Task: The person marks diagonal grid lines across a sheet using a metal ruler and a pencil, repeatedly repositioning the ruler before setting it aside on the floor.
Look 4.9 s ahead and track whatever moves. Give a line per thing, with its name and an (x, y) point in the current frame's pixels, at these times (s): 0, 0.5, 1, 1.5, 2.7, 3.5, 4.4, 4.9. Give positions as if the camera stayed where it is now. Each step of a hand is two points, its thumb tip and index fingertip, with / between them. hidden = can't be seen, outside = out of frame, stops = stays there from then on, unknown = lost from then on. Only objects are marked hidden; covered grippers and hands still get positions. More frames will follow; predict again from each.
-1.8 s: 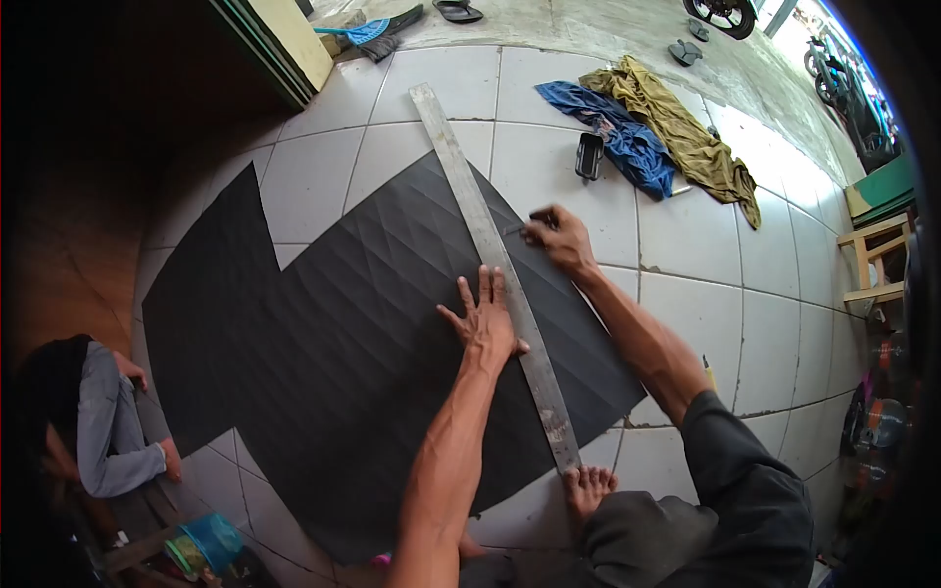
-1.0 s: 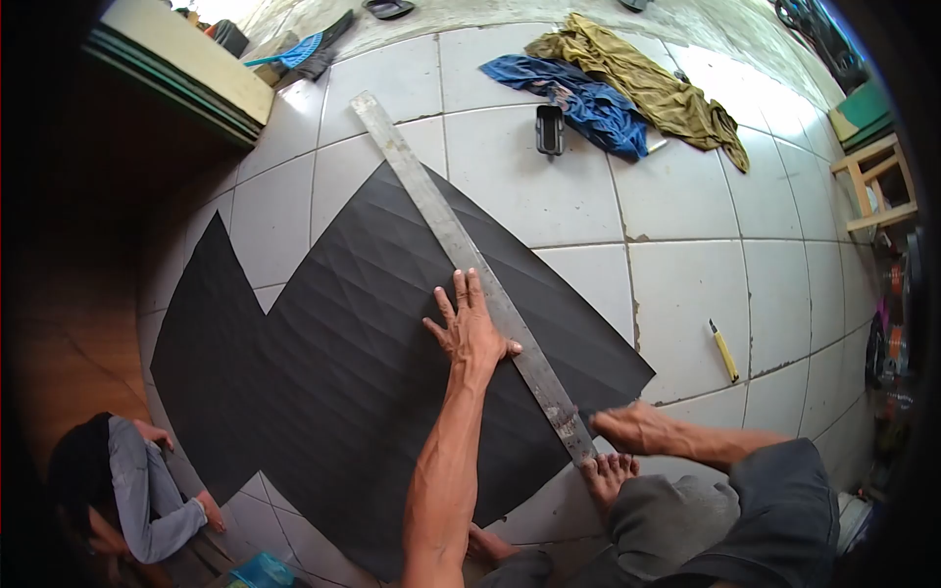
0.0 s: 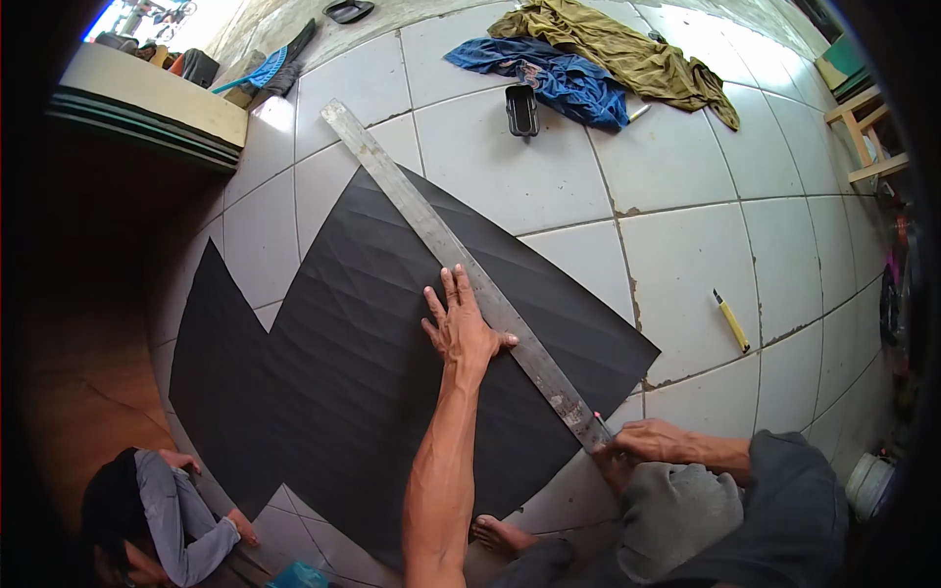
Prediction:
long metal ruler: (463, 268) (462, 265) (459, 263) (480, 289) (488, 263) (477, 262) (492, 272) (491, 272)
dark pencil: (606, 431) (417, 174) (556, 358) (603, 390) (599, 371) (592, 381) (584, 344) (498, 235)
left hand: (513, 338)/(456, 264) (515, 341)/(457, 266) (514, 340)/(455, 266) (546, 337)/(497, 318) (498, 373)/(474, 348) (499, 371)/(475, 348) (555, 347)/(497, 287) (550, 360)/(498, 289)
right hand: (619, 454)/(610, 446) (411, 178)/(416, 174) (557, 373)/(567, 364) (595, 413)/(592, 392) (575, 415)/(589, 374) (577, 418)/(583, 382) (568, 367)/(571, 331) (491, 246)/(493, 240)

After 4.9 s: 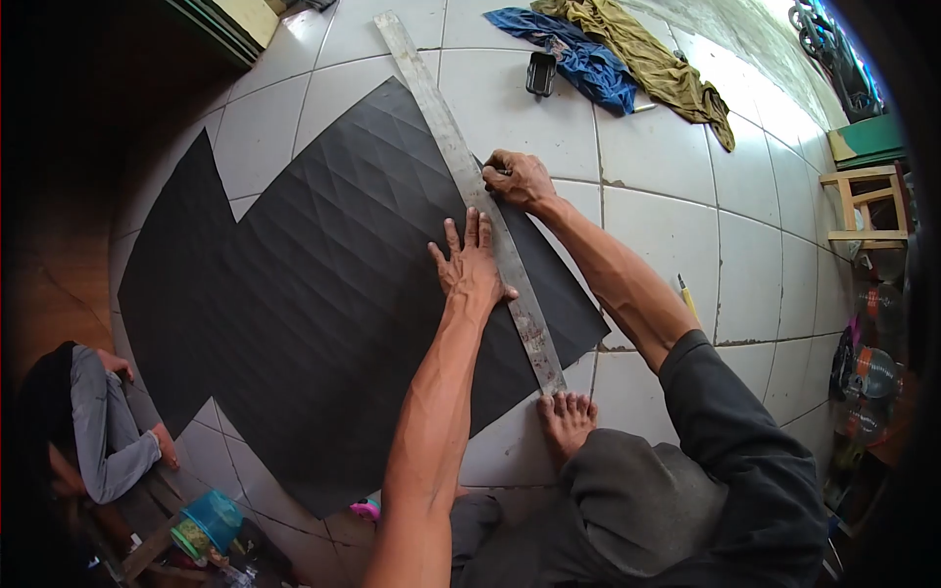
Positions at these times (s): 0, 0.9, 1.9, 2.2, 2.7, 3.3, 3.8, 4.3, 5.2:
long metal ruler: (478, 198) hidden (513, 161) (509, 167) (500, 178) (479, 173) (480, 174) (480, 176) (488, 181)
dark pencil: (493, 168) (514, 226) (583, 310) (575, 318) (567, 320) (561, 312) stops
right hand: (485, 173)/(486, 173) (511, 231)/(524, 231) (560, 336)/(579, 302) (556, 352)/(570, 313) (546, 356)/(563, 310) (539, 347)/(560, 297) (540, 342)/(560, 301) (539, 342)/(560, 302) (536, 346)/(554, 312)

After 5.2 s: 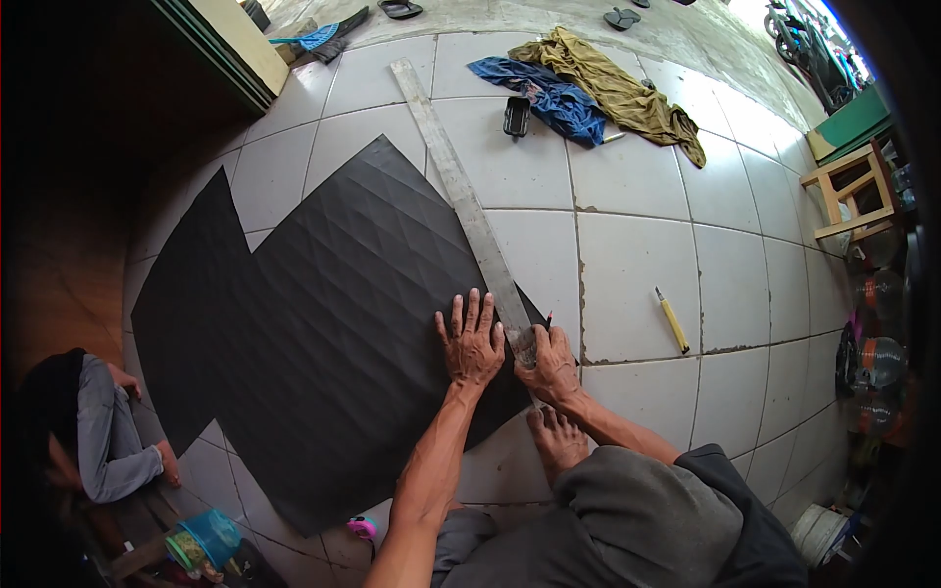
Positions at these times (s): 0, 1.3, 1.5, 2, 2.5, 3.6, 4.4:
long metal ruler: (470, 215) (470, 217) (470, 215) (474, 226) (476, 228) stops
dark pencil: (547, 326) (548, 327) (549, 327) (545, 328) (537, 299) (544, 332) (603, 344)
left hand: (498, 325)/(488, 294) (498, 327)/(494, 295) (499, 327)/(494, 295) (518, 333)/(495, 294) (525, 347)/(501, 289) (529, 346)/(502, 288) (518, 350)/(497, 309)
right hand: (521, 362)/(536, 330) (523, 367)/(537, 329) (524, 367)/(537, 329) (526, 365)/(539, 324) (526, 290)/(526, 284) (536, 335)/(548, 334) (596, 330)/(589, 338)

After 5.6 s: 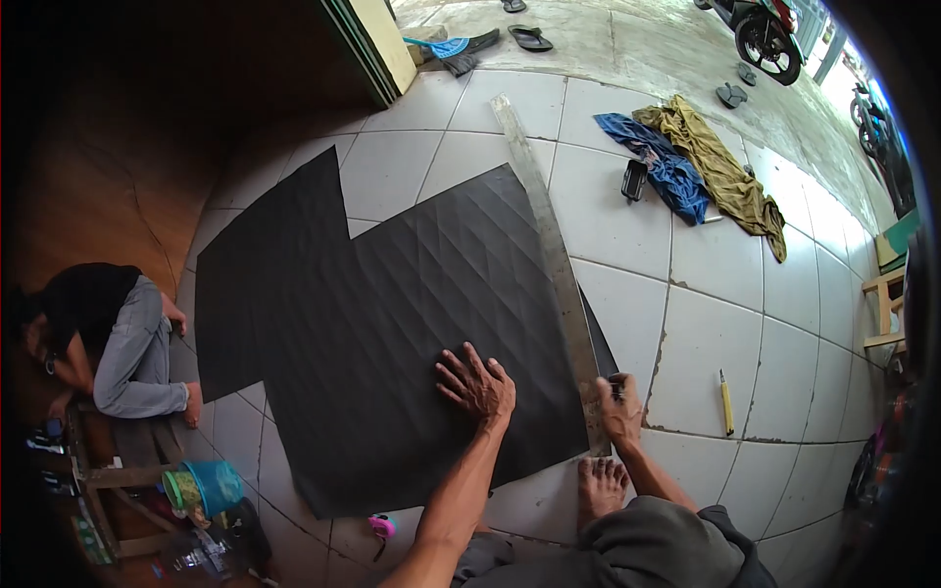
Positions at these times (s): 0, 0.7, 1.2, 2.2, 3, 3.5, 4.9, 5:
long metal ruler: (556, 262) (658, 221) (666, 239) (481, 276) (469, 284) (469, 290) stops
dark pencil: (616, 388) (718, 410) (715, 418) (580, 396) stops
large black sheet with grid lines: (434, 345) (461, 255) (471, 251) (513, 309) stops
left hand: (491, 363)/(463, 346) (461, 289)/(455, 264) (514, 316)/(502, 284) (482, 450)/(490, 418) (485, 346)/(475, 317) stops
right hand: (607, 380)/(614, 379) (707, 383)/(698, 393) (698, 392)/(689, 399) (560, 408)/(581, 378) (554, 421)/(564, 386) (554, 426)/(563, 388) stops

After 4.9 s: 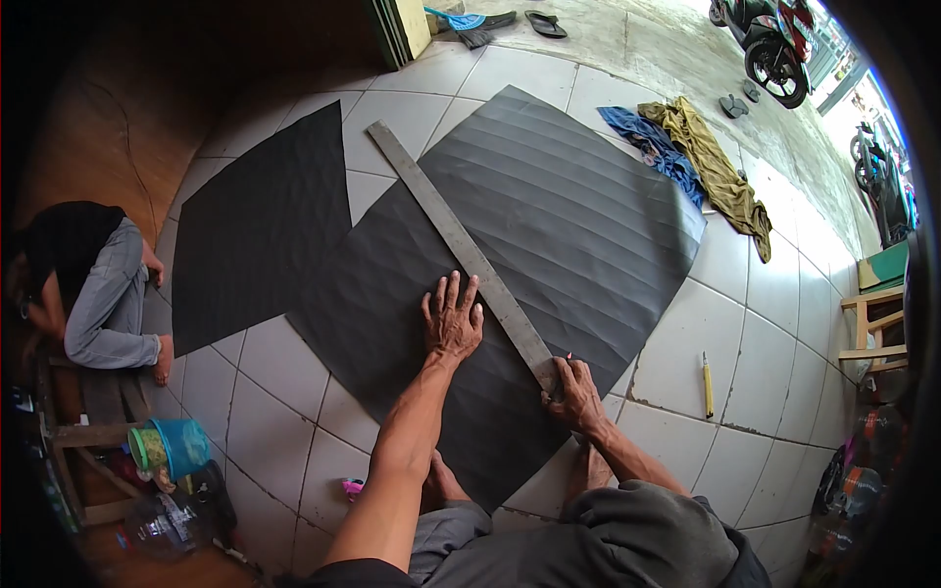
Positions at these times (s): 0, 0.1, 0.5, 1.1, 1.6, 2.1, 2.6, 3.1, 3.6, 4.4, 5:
dark pencil: (568, 365) (567, 364) (568, 364) (569, 363) (567, 370) (567, 367) (568, 365) (567, 365) (568, 364) (530, 293) (427, 176)
right hand: (546, 397)/(556, 358) (547, 397)/(555, 359) (547, 396)/(556, 358) (547, 393)/(558, 356) (549, 393)/(556, 368) (550, 393)/(558, 361) (550, 393)/(558, 358) (551, 392)/(558, 359) (551, 394)/(556, 360) (516, 292)/(517, 274) (422, 183)/(430, 179)

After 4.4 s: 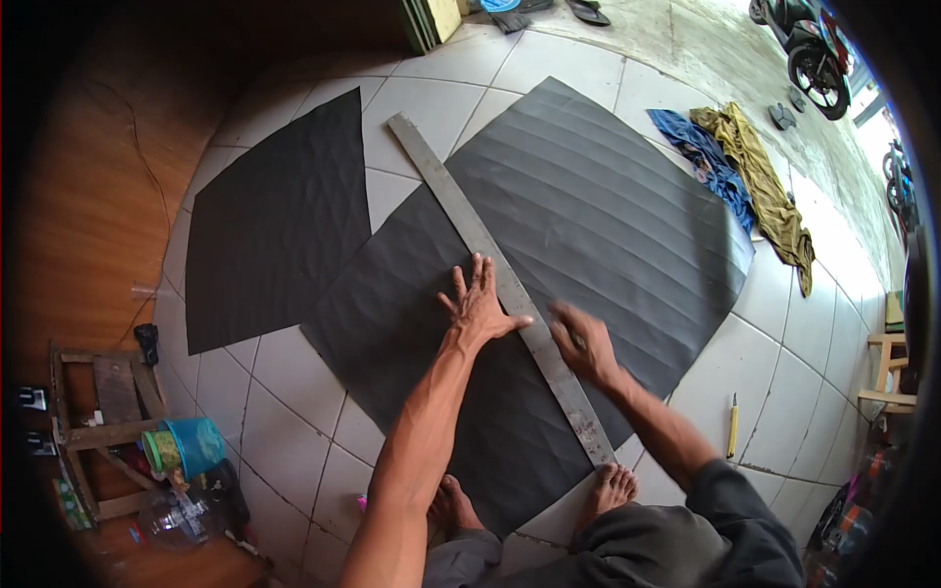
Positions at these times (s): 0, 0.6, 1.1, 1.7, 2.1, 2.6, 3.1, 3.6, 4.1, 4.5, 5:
long metal ruler: (501, 276) (494, 263) (499, 272) (501, 275) (503, 277) (505, 280) (510, 266) (518, 252) (513, 257) (506, 251) (501, 248)
dark pencil: (568, 329) (457, 180) (603, 415) (450, 165) (613, 444) (606, 411) (608, 404) (621, 384) (599, 384) stops
right hand: (553, 327)/(554, 307) (451, 188)/(461, 183) (598, 418)/(610, 416) (446, 170)/(455, 173) (610, 446)/(614, 441) (573, 432)/(596, 409) (599, 398)/(609, 394) (596, 390)/(614, 378) (570, 407)/(590, 379) stops

